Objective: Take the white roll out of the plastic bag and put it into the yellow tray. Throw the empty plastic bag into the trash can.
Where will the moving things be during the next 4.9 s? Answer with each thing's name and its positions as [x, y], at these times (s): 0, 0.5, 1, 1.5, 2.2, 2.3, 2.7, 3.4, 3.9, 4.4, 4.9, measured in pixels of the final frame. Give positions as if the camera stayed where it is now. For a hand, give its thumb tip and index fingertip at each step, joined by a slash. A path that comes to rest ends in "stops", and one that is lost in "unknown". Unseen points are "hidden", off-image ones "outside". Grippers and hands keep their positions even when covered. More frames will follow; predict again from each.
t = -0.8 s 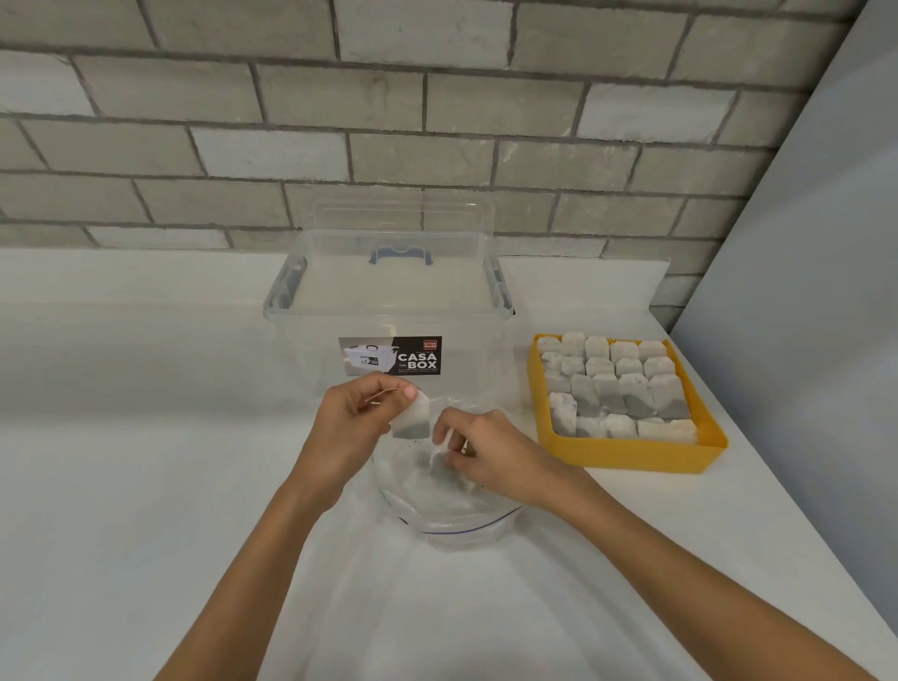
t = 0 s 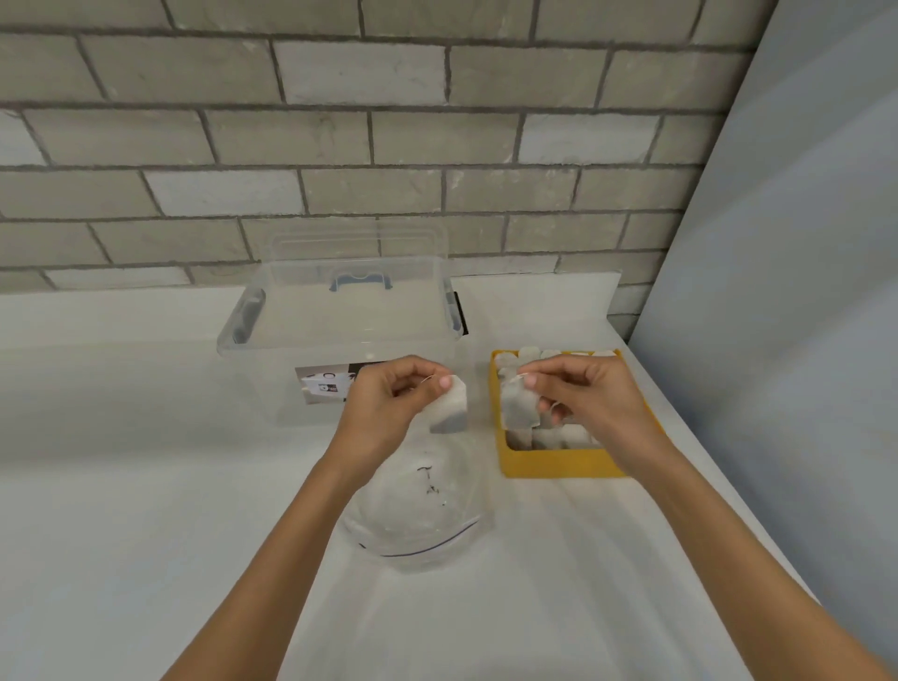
white tea-bag-like roll: [448, 404] [553, 391] [534, 434] [533, 433] [539, 432] [546, 427] [510, 358] stops
white tea-bag-like roll: [519, 403] [619, 389] [592, 414] [574, 395] [569, 426] [573, 425] [535, 355] stops
yellow tray: [561, 421] [561, 421] [561, 421] [561, 421] [561, 421] [561, 421] [568, 407] [534, 354] stops
clear plastic zip bag: [414, 500] [414, 500] [414, 500] [414, 500] [414, 500] [414, 500] [414, 500] [414, 500] [414, 500] [414, 500] [443, 487]
left hand: [450, 378]/[453, 379] [571, 365]/[574, 370] [545, 396]/[546, 399] [535, 398]/[543, 391] [556, 411]/[560, 407] [564, 431]/[566, 429] [543, 431]/[548, 433] [504, 375]/[513, 374] [517, 376]/[522, 363] [294, 463]/[320, 414] [450, 524]/[412, 432]
right hand: [525, 379]/[518, 373] [640, 359]/[639, 363] [615, 385]/[612, 389] [602, 367]/[595, 372] [597, 403]/[582, 400] [602, 431]/[592, 430] [624, 436]/[602, 437] [585, 373]/[569, 377] [586, 367]/[561, 349] [501, 432]/[482, 425] [434, 456]/[428, 452]

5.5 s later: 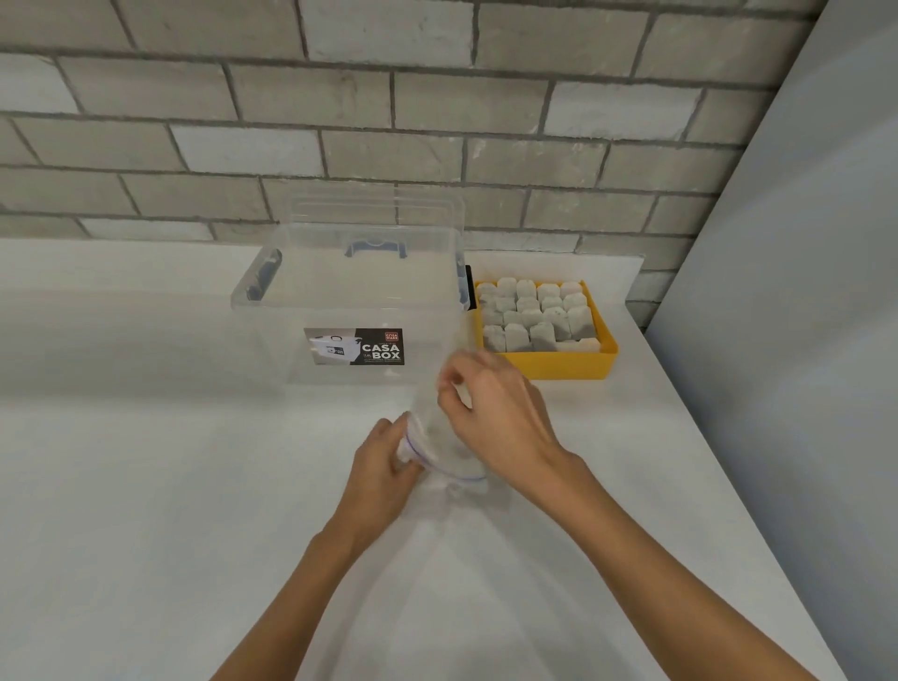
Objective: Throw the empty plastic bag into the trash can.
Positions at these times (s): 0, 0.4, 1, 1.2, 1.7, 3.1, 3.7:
clear plastic zip bag: [442, 435] [414, 422] [423, 422] [422, 442] [585, 614] outside outside
left hand: [420, 458]/[438, 428] [397, 436]/[408, 398] [453, 453]/[394, 360] [445, 471]/[407, 386] [582, 655]/[570, 528] outside outside
right hand: [442, 380]/[442, 380] [413, 415]/[408, 388] [412, 413]/[435, 398] [416, 430]/[438, 418] [592, 604]/[615, 607] outside outside

